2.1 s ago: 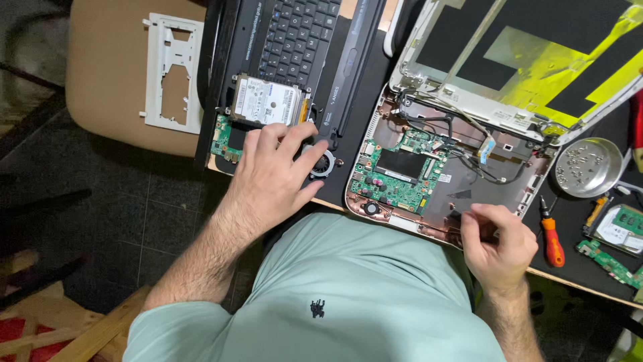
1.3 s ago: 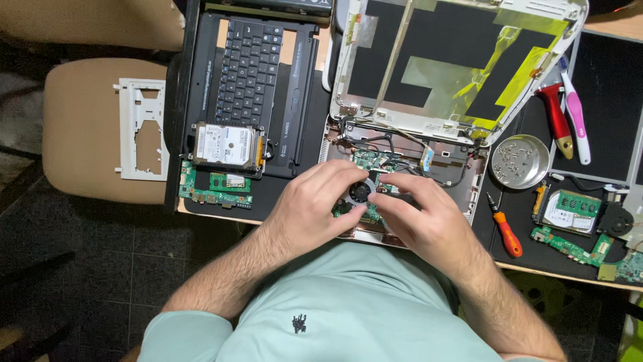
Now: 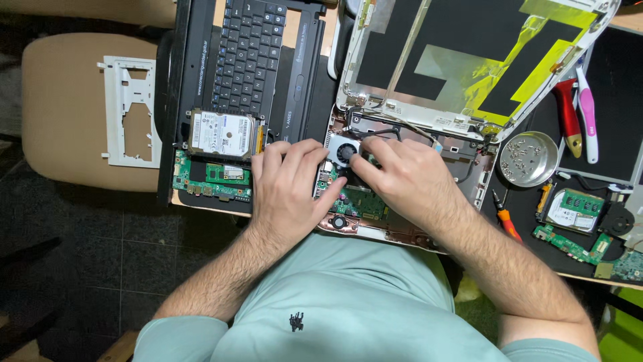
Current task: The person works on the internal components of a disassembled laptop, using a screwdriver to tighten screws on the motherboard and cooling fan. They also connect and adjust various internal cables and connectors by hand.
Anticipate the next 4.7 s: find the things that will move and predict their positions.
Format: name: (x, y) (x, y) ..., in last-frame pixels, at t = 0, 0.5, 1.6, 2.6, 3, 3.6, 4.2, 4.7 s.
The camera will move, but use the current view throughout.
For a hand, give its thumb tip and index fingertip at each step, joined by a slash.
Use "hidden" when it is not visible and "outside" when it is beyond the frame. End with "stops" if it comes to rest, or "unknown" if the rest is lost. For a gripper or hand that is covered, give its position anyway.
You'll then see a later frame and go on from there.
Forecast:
left hand: (341, 178)/(327, 153) (333, 169)/(323, 157) (338, 169)/(331, 157) (379, 205)/(353, 164) (359, 153)/(364, 147) (365, 150)/(364, 149) (354, 146)/(362, 146) (356, 140)/(361, 139)
right hand: (366, 157)/(360, 159) (363, 161)/(356, 161) (361, 160)/(355, 157) (445, 222)/(437, 224) (492, 226)/(491, 227) (515, 220)/(520, 225) stops

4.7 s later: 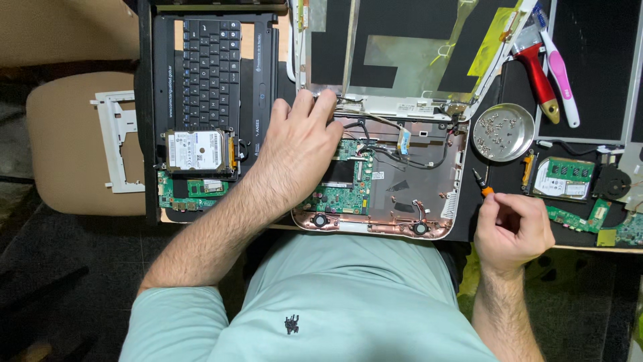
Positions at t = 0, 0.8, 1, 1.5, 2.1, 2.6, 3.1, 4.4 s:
red and orange screwdriver: (487, 191) (487, 191) (487, 191) (492, 200) (478, 199) (499, 198) (521, 179) (612, 136)
left hand: (322, 136)/(328, 134) (327, 129)/(334, 132) (328, 140)/(331, 144) (342, 202)/(319, 159) (349, 201)/(326, 157) (350, 217)/(326, 172) (339, 217)/(326, 197) (336, 201)/(329, 200)
right hand: (494, 193)/(501, 197) (495, 193)/(500, 198) (492, 191)/(499, 192) (491, 203)/(493, 183) (473, 197)/(474, 183) (487, 196)/(488, 182) (505, 168)/(511, 157) (584, 142)/(568, 136)

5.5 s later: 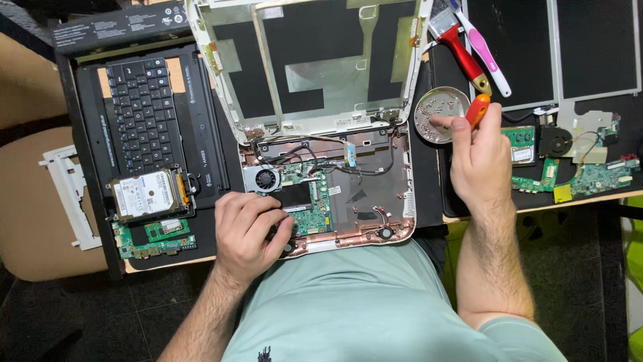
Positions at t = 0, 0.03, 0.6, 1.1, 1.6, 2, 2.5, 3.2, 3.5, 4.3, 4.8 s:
red and orange screwdriver: (475, 112) (477, 111) (487, 115) (487, 121) (481, 121) (492, 133) (362, 162) (351, 175) (350, 178) (338, 180) (242, 143)
tiny metal screw: hidden hidden hidden hidden hidden hidden hidden (304, 198) (304, 198) (287, 198) hidden
left hand: (291, 214)/(284, 216) (291, 214)/(284, 216) (292, 215)/(286, 216) (292, 215)/(286, 217) (292, 214)/(285, 216) (292, 215)/(283, 219) (294, 210)/(288, 202) (300, 200)/(301, 202) (298, 200)/(298, 200) (266, 209)/(253, 201) (277, 222)/(243, 186)
right hand: (461, 117)/(465, 120) (463, 116)/(467, 120) (474, 118)/(474, 123) (470, 117)/(475, 121) (463, 114)/(471, 117) (482, 124)/(486, 125) (345, 168)/(358, 156) (329, 183)/(344, 170) (329, 188)/(344, 173) (316, 191)/(331, 175) (238, 156)/(236, 143)

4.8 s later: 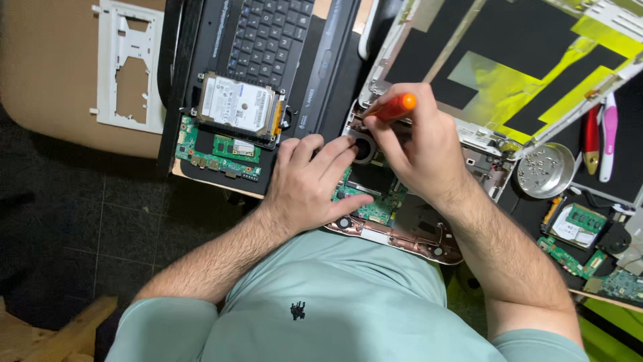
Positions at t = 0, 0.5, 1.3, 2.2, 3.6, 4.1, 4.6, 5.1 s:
red and orange screwdriver: (392, 107) (384, 106) (380, 107) (380, 106) (362, 120) (364, 124) (367, 120) (370, 120)
left hand: (375, 199)/(354, 147) (374, 191)/(354, 148) (372, 186)/(354, 149) (371, 185)/(354, 148) (376, 220)/(370, 160) (381, 213)/(371, 163) (381, 209)/(370, 163) (382, 206)/(372, 163)
right hand: (375, 117)/(387, 104) (370, 113)/(382, 100) (366, 116)/(379, 101) (363, 115)/(378, 100) (358, 121)/(354, 102) (356, 125)/(363, 107) (364, 121)/(358, 107) (366, 119)/(374, 104)

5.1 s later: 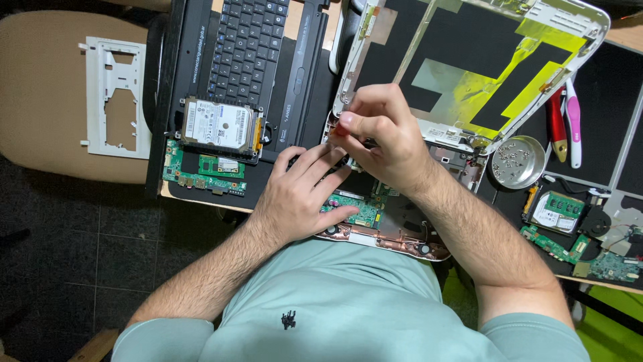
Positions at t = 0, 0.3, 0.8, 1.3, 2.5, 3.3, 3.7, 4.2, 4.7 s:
right hand: (338, 129)/(341, 115) (339, 125)/(343, 111) (337, 127)/(339, 110) (330, 127)/(330, 105) (333, 127)/(335, 113) (336, 130)/(342, 117) (340, 131)/(341, 119) (340, 128)/(355, 112) (330, 133)/(337, 115)

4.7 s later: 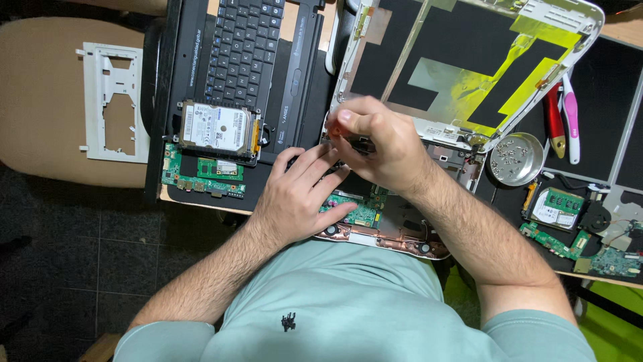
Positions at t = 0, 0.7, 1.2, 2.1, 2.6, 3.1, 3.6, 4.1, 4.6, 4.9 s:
red and orange screwdriver: (337, 128) (380, 125) (375, 143) (379, 149) (366, 165) (350, 182) stops
left hand: (359, 206)/(348, 170) (347, 215)/(327, 177) (348, 216)/(329, 173) (335, 169)/(331, 171) (332, 179)/(332, 172) (344, 208)/(331, 175) stops
right hand: (328, 133)/(334, 115) (365, 140)/(396, 102) (364, 155)/(388, 122) (377, 155)/(371, 126) (363, 166)/(356, 152) (347, 174)/(354, 168) (341, 176)/(352, 170) (343, 172)/(353, 172) (341, 174)/(352, 171) (343, 179)/(350, 171)

